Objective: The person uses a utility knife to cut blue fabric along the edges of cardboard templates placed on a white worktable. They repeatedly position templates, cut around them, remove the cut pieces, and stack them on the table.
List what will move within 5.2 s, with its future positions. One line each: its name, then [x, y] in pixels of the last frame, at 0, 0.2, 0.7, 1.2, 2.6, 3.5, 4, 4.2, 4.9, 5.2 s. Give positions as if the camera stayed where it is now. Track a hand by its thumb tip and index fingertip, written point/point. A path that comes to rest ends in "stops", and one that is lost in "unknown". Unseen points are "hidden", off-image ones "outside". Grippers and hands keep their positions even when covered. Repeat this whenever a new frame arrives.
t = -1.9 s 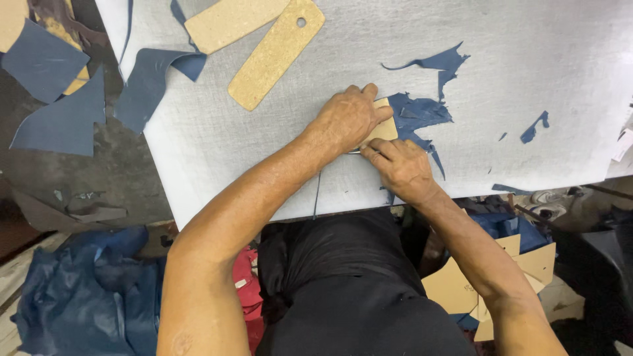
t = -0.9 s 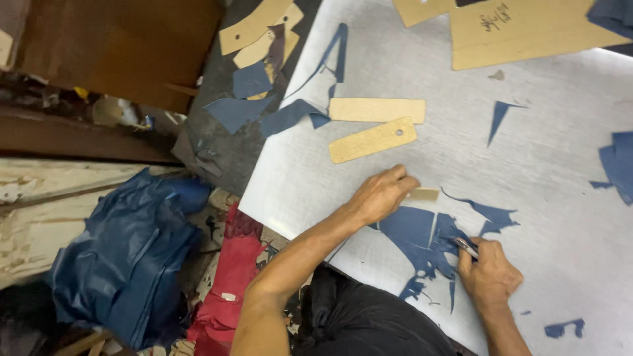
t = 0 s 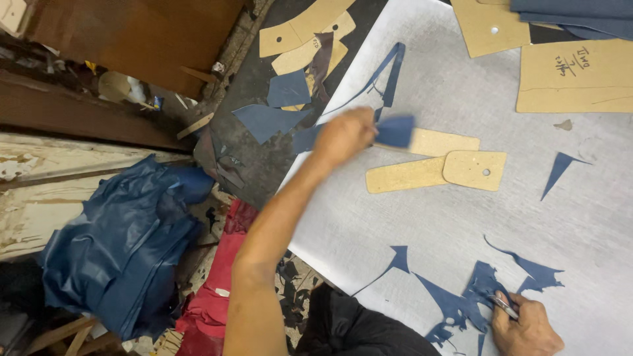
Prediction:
metal utility knife: [505, 308] [504, 316] [491, 320] [498, 270] outside outside outside outside outside outside
short cardboard template with hole: [474, 170] [474, 170] [474, 170] [471, 138] hidden [496, 17] stops
ragged blue leather scrap: [463, 302] [463, 302] [463, 302] [463, 302] [471, 279] outside hidden hidden hidden hidden
small cut blue leather piece: [395, 132] [313, 94] [468, 81] [553, 95] stops
small dark blue leather piece: [288, 90] [319, 93] [434, 91] [491, 85] stops
pointed blue leather scrap: [537, 274] [537, 274] [537, 274] [522, 269] hidden hidden hidden hidden hidden hidden
left hand: [369, 134]/[362, 130] [298, 96]/[295, 91] [451, 73]/[458, 53] [455, 155]/[475, 132] [521, 104]/[524, 102] outside [617, 345]/outside [607, 343]/[630, 317] [625, 294]/[631, 278] outside/[587, 333]
right hand: [501, 295]/[513, 306] [499, 297]/[511, 306] [487, 304]/[503, 312] [499, 268]/[506, 263] outside outside outside outside outside outside

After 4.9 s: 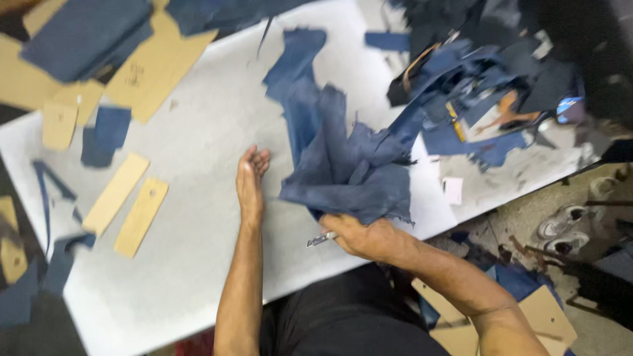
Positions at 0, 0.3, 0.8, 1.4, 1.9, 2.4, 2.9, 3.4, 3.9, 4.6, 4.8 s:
metal utility knife: [322, 238] [363, 280] [404, 206] [348, 225] [396, 233] [263, 171] [248, 155] [370, 181] [372, 184] [366, 201] [358, 194]
wide blue leather strip: [64, 257] [64, 257] [64, 257] [64, 257] [64, 257] [64, 257] [64, 257] [64, 257] [64, 257] [116, 232] [73, 246]
L-shaped blue leather piece: [346, 163] [324, 204] [322, 214] [217, 325] [251, 288] [190, 289] [187, 288] [247, 301] [238, 303] [238, 311] [234, 306]
left hand: [255, 168]/[259, 152] [282, 226]/[271, 205] [292, 275]/[298, 263] outside [117, 334]/[108, 320] outside outside outside [111, 353]/[83, 354] [87, 244]/[81, 247] [54, 272]/[38, 270]
right hand: [338, 234]/[328, 224] [353, 283]/[350, 280] [403, 209]/[399, 189] [337, 231]/[335, 226] [384, 211]/[378, 203] [251, 181]/[262, 179] [243, 167]/[259, 162] [365, 197]/[377, 196] [368, 197]/[379, 194] [351, 206]/[356, 207] [345, 199]/[348, 197]

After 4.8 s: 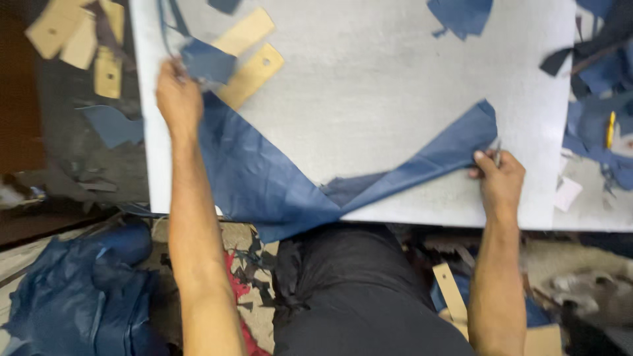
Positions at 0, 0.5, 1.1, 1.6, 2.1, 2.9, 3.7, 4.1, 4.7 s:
metal utility knife: [497, 157] [476, 127] [509, 160] [539, 168] [537, 122] [376, 107] [541, 146] [525, 154] [477, 161]
L-shaped blue leather piece: [302, 198] [301, 183] [304, 189] [337, 151] [340, 142] [309, 168] [360, 130] [369, 143] [347, 152]
left hand: [194, 74]/[179, 64] [204, 136]/[188, 137] [169, 175]/[169, 178] [249, 58]/[235, 40] [288, 170]/[265, 169] [258, 244]/[258, 239] [290, 74]/[286, 62] [316, 191]/[302, 168] [243, 202]/[238, 207]
right hand: [480, 155]/[482, 156] [454, 130]/[460, 139] [483, 164]/[494, 175] [515, 160]/[521, 155] [523, 133]/[539, 126] [370, 118]/[373, 100] [508, 144]/[516, 153] [504, 159]/[515, 173] [466, 160]/[481, 167]

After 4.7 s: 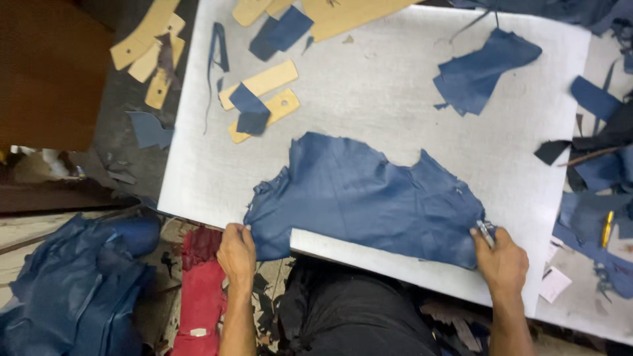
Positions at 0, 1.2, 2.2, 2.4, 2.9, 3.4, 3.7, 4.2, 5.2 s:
metal utility knife: [487, 234] outside [632, 152] [606, 131] [469, 236] [470, 228] [443, 217] [399, 211] hidden
L-shaped blue leather piece: [356, 198] [601, 185] outside stops
large notched blue leather sheet: hidden outside outside outside [464, 161] [385, 140] [373, 155] [363, 158] [394, 351]
left hand: [246, 225]/[240, 228] [421, 175]/[423, 158] [423, 168]/[424, 145] [408, 145]/[414, 133] [434, 172]/[428, 149] [326, 137]/[310, 132] [330, 156]/[326, 141] [332, 113]/[327, 110] [277, 274]/[299, 253]
right hand: [474, 231]/[491, 241] outside unknown

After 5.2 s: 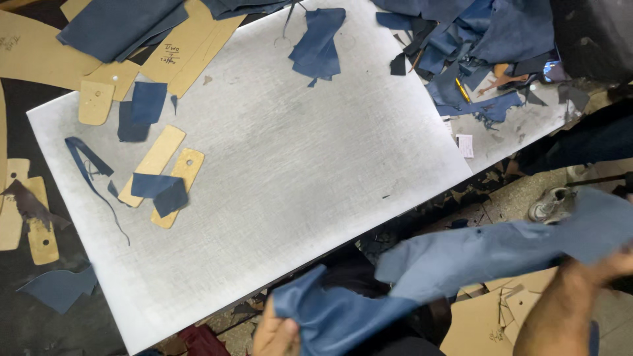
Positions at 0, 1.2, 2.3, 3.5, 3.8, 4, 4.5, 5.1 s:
metal utility knife: hidden [420, 164] [434, 128] [441, 123] stops
large notched blue leather sheet: [415, 277] [299, 182] [302, 190] [304, 203] [311, 195] [302, 194] [293, 196] [301, 196]
folded stack of blue leather panels: [124, 25] [124, 25] [124, 25] [124, 25] [124, 25] [124, 25] [124, 25] [86, 8]
left hand: [295, 309]/[298, 278] [168, 218]/[155, 225] [302, 213]/[280, 198] [342, 203]/[325, 171] [319, 200]/[303, 168] [241, 170]/[209, 151] [168, 122]/[163, 127] [98, 9]/outside
right hand: [616, 213]/[613, 193] [405, 162]/[418, 165] [416, 142]/[427, 127] [318, 121]/[316, 87] [320, 117]/[317, 84] [318, 113]/[316, 81] [313, 115]/[310, 84] [315, 106]/[313, 75]

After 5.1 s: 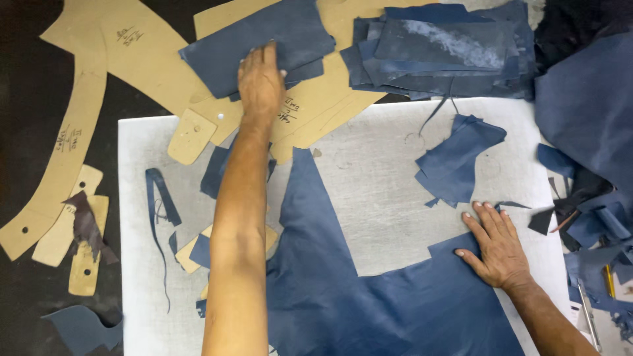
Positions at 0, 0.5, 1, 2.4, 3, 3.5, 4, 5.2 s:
folded stack of blue leather panels: [259, 47] [294, 162] [303, 331] [260, 335] outside outside outside [477, 191]
left hand: [280, 68]/[273, 50] [246, 136]/[241, 119] outside outside outside outside outside [389, 355]/[390, 335]
right hand: [454, 252]/[465, 215] [446, 264]/[454, 228] [435, 267]/[446, 231] [366, 333]/[386, 315] outside outside outside [603, 180]/outside

